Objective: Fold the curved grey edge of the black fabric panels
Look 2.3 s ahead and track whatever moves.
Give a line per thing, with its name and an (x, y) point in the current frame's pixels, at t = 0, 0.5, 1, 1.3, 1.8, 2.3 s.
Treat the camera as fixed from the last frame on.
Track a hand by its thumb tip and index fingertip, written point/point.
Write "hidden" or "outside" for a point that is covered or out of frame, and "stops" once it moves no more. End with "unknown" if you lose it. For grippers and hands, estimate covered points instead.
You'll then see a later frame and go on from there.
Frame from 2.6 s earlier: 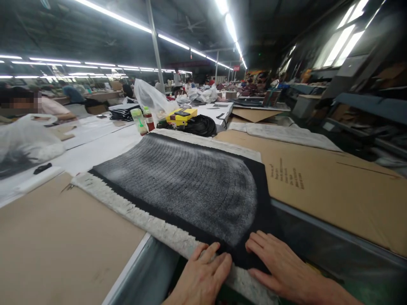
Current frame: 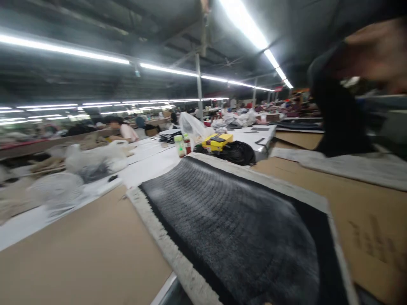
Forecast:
black fabric panel with curved grey edge: hidden (99, 143) outside outside outside outside

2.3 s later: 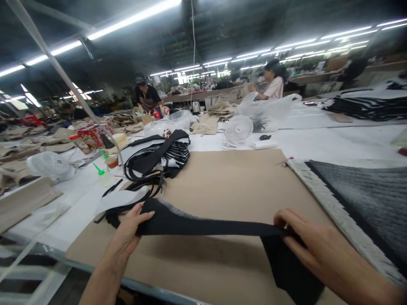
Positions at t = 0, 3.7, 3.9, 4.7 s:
black fabric panel with curved grey edge: (226, 228) (252, 265) stops
right hand: (285, 237)/(277, 235) outside outside outside

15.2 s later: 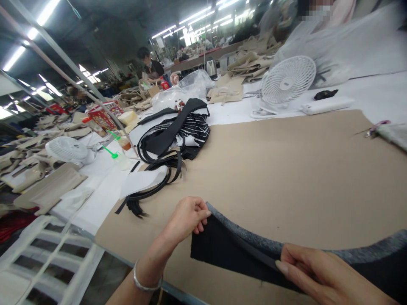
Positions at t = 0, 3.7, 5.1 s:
narrow black fabric strip: (254, 251) outside (311, 260)
left hand: (210, 213)/(209, 216) (298, 292)/outside (285, 246)/(286, 254)

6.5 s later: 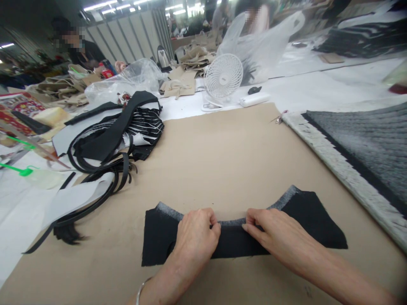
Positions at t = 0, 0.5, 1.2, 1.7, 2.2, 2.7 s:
narrow black fabric strip: (231, 229) (231, 228) (238, 232) (252, 233) stops
left hand: (213, 225)/(215, 230) (215, 225)/(217, 231) (218, 227)/(222, 218) (241, 254)/(257, 233) (243, 250)/(264, 232) (253, 247)/(265, 231)
right hand: (249, 223)/(254, 233) (250, 222)/(255, 234) (256, 225)/(262, 221) (272, 229)/(284, 227) (301, 212)/(307, 218) (296, 209)/(301, 213)

